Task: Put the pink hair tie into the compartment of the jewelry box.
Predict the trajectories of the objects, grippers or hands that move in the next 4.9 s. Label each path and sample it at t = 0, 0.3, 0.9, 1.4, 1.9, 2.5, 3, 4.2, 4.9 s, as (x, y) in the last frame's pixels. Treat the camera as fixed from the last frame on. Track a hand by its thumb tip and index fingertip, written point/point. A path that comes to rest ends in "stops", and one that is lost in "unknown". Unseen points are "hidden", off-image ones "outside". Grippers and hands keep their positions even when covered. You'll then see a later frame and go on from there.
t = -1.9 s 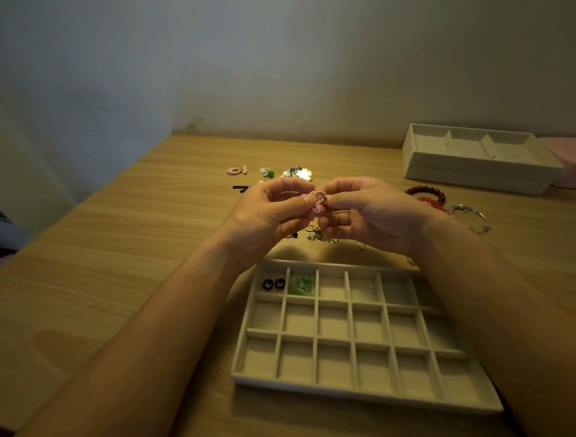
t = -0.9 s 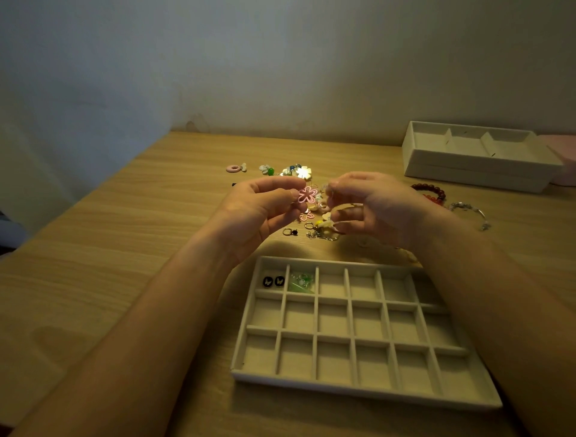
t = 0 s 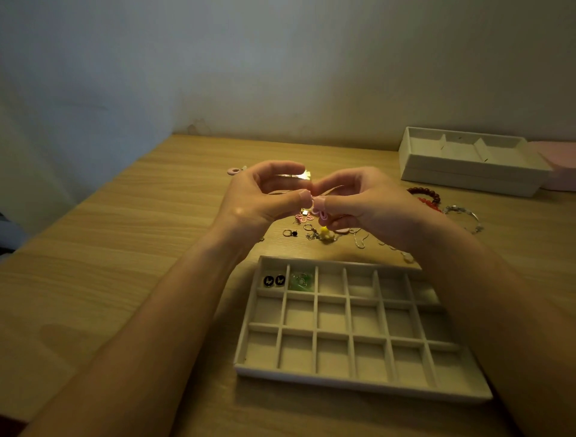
pink flower-shaped hair tie: (320, 210) (321, 211) (341, 222) (336, 239) (333, 279) (332, 283) stops
pink flower-shaped hair tie: (303, 219) (303, 219) hidden hidden hidden hidden hidden hidden (321, 203)
left hand: (310, 197)/(304, 171) (313, 199)/(306, 177) (338, 225)/(328, 219) (331, 248)/(325, 241) (339, 276)/(332, 273) (335, 275)/(339, 279) (322, 272)/(336, 276) (289, 197)/(294, 192) (314, 192)/(317, 182)
right hand: (315, 205)/(310, 195) (322, 205)/(316, 198) (335, 203)/(338, 200) (341, 224)/(341, 224) (334, 264)/(335, 266) (333, 266)/(328, 267) (345, 254)/(334, 260) (326, 202)/(315, 204) (325, 208)/(323, 202)

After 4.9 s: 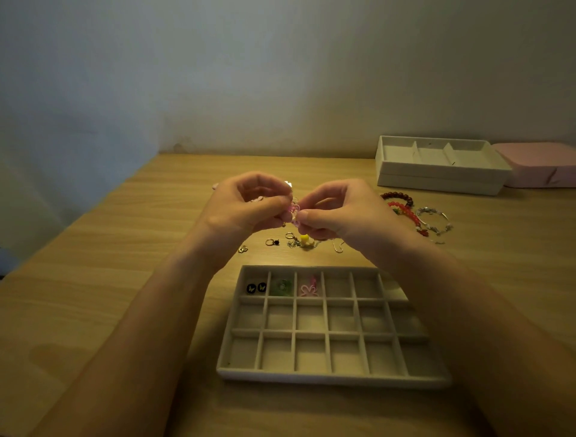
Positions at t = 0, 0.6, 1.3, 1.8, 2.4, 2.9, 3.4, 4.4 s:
pink flower-shaped hair tie: (293, 213) (307, 220) (306, 235) (305, 234) (302, 235) (309, 236) (306, 225) (307, 278)
left hand: (287, 203)/(290, 193) (299, 223)/(305, 208) (297, 220)/(296, 208) (295, 238)/(299, 218) (286, 225)/(293, 214) (298, 243)/(303, 218) (304, 232)/(305, 215) (301, 267)/(305, 262)
right hand: (299, 217)/(297, 211) (314, 218)/(308, 215) (312, 236)/(307, 231) (312, 230)/(306, 228) (309, 230)/(304, 229) (310, 235)/(303, 228) (303, 220)/(301, 225) (306, 272)/(311, 275)

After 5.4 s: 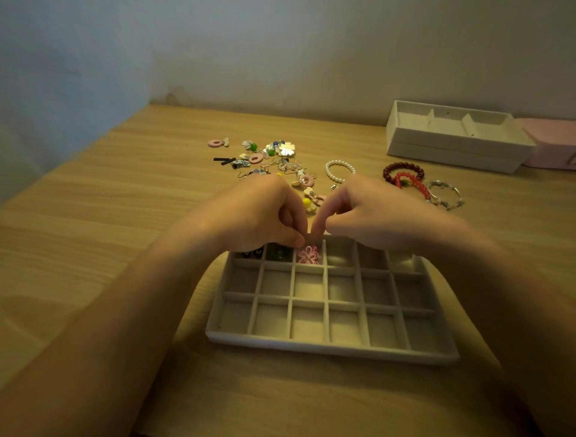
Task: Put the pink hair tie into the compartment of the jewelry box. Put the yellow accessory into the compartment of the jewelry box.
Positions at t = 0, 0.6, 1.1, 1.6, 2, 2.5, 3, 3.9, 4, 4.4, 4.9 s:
yellow bead and white flower earring: (307, 204) (307, 204) (307, 204) (307, 204) (307, 204) (311, 187) (315, 170) (328, 168) (332, 175) (336, 242) (337, 254)
left hand: (304, 241)/(308, 238) (315, 242)/(313, 242) (316, 238)/(315, 242) (298, 233)/(318, 242) (297, 210)/(311, 226) (264, 166)/(277, 166) (311, 179)/(312, 156) (328, 174)/(321, 176) (329, 177)/(325, 182) (325, 197)/(321, 216) (327, 201)/(323, 218)
right hand: (320, 219)/(305, 234) (322, 234)/(309, 250) (326, 217)/(314, 235) (321, 228)/(304, 243) (324, 200)/(311, 217) (294, 201)/(297, 190) (324, 166)/(316, 167) (331, 171)/(331, 164) (333, 177)/(330, 171) (330, 235)/(330, 232) (330, 244)/(330, 241)

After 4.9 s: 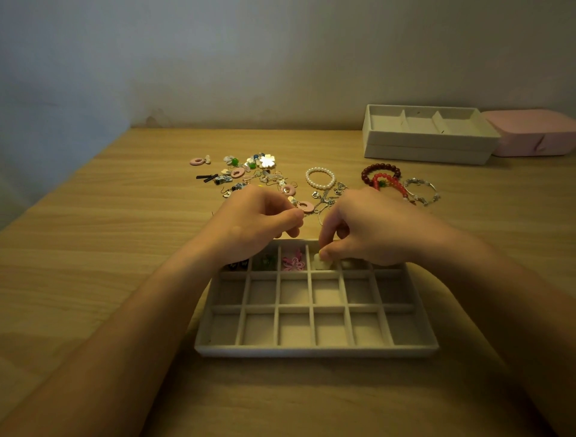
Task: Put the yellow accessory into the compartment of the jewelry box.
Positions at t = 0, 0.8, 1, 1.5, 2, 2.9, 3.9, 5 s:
yellow bead and white flower earring: (257, 190) (257, 190) (264, 191) (285, 196) (313, 203) (323, 256) (319, 258) (317, 256)
left hand: (305, 209)/(304, 226) (239, 190)/(240, 179) (262, 187)/(264, 172) (257, 151)/(252, 150) (316, 192)/(315, 186) (315, 232)/(313, 220) (327, 257)/(326, 244) (324, 257)/(318, 249)
right hand: (312, 251)/(312, 248) (281, 178)/(280, 185) (285, 173)/(282, 178) (303, 157)/(295, 163) (313, 197)/(311, 193) (313, 257)/(317, 248) (319, 251)/(317, 243) (325, 242)/(313, 247)

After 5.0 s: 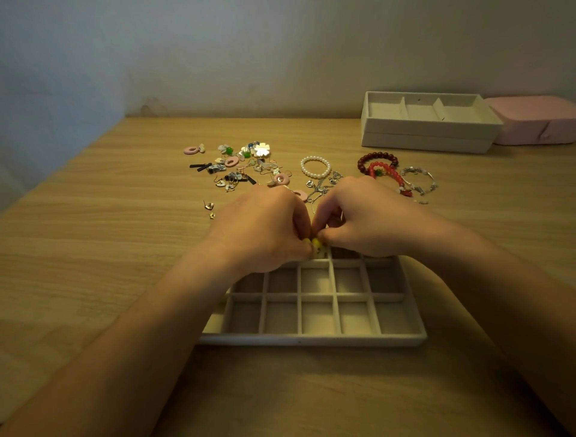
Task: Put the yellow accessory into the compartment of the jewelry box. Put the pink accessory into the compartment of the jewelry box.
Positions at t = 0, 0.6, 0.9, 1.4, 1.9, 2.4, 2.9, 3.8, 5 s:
pink oval earring with cream stud: (300, 195) (300, 195) (300, 195) (300, 195) (294, 198) (302, 158) (321, 154) (338, 210) (343, 247)
left hand: (315, 245)/(308, 238) (304, 236)/(308, 233) (307, 235)/(307, 233) (301, 198)/(295, 211) (279, 153)/(283, 157) (286, 172)/(291, 141) (307, 162)/(308, 150) (327, 198)/(332, 183) (344, 243)/(349, 234)
right hand: (316, 231)/(304, 236) (313, 231)/(305, 235) (312, 230)/(305, 232) (313, 190)/(307, 196) (289, 194)/(289, 189) (300, 152)/(301, 156) (323, 143)/(319, 148) (336, 206)/(334, 206) (339, 241)/(339, 243)

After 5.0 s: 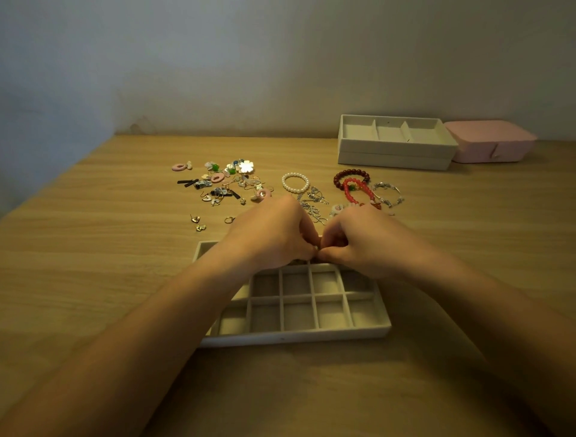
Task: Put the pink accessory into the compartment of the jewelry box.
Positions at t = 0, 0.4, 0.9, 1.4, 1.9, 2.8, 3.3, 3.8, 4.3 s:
pink oval earring with cream stud: (262, 194) (262, 194) (262, 194) (262, 194) (262, 194) (262, 194) (262, 194) (264, 176) (304, 173)
left hand: (319, 251)/(323, 243) (319, 245)/(323, 239) (321, 242)/(314, 238) (316, 234)/(312, 233) (316, 242)/(319, 243) (286, 190)/(287, 194) (264, 197)/(257, 186) (269, 177)/(263, 173) (297, 158)/(285, 167)
right hand: (314, 249)/(315, 251) (325, 242)/(315, 252) (325, 242)/(315, 250) (322, 247)/(315, 250) (314, 246)/(316, 248) (323, 203)/(310, 211) (276, 182)/(265, 179) (271, 176)/(254, 165) (298, 166)/(295, 185)

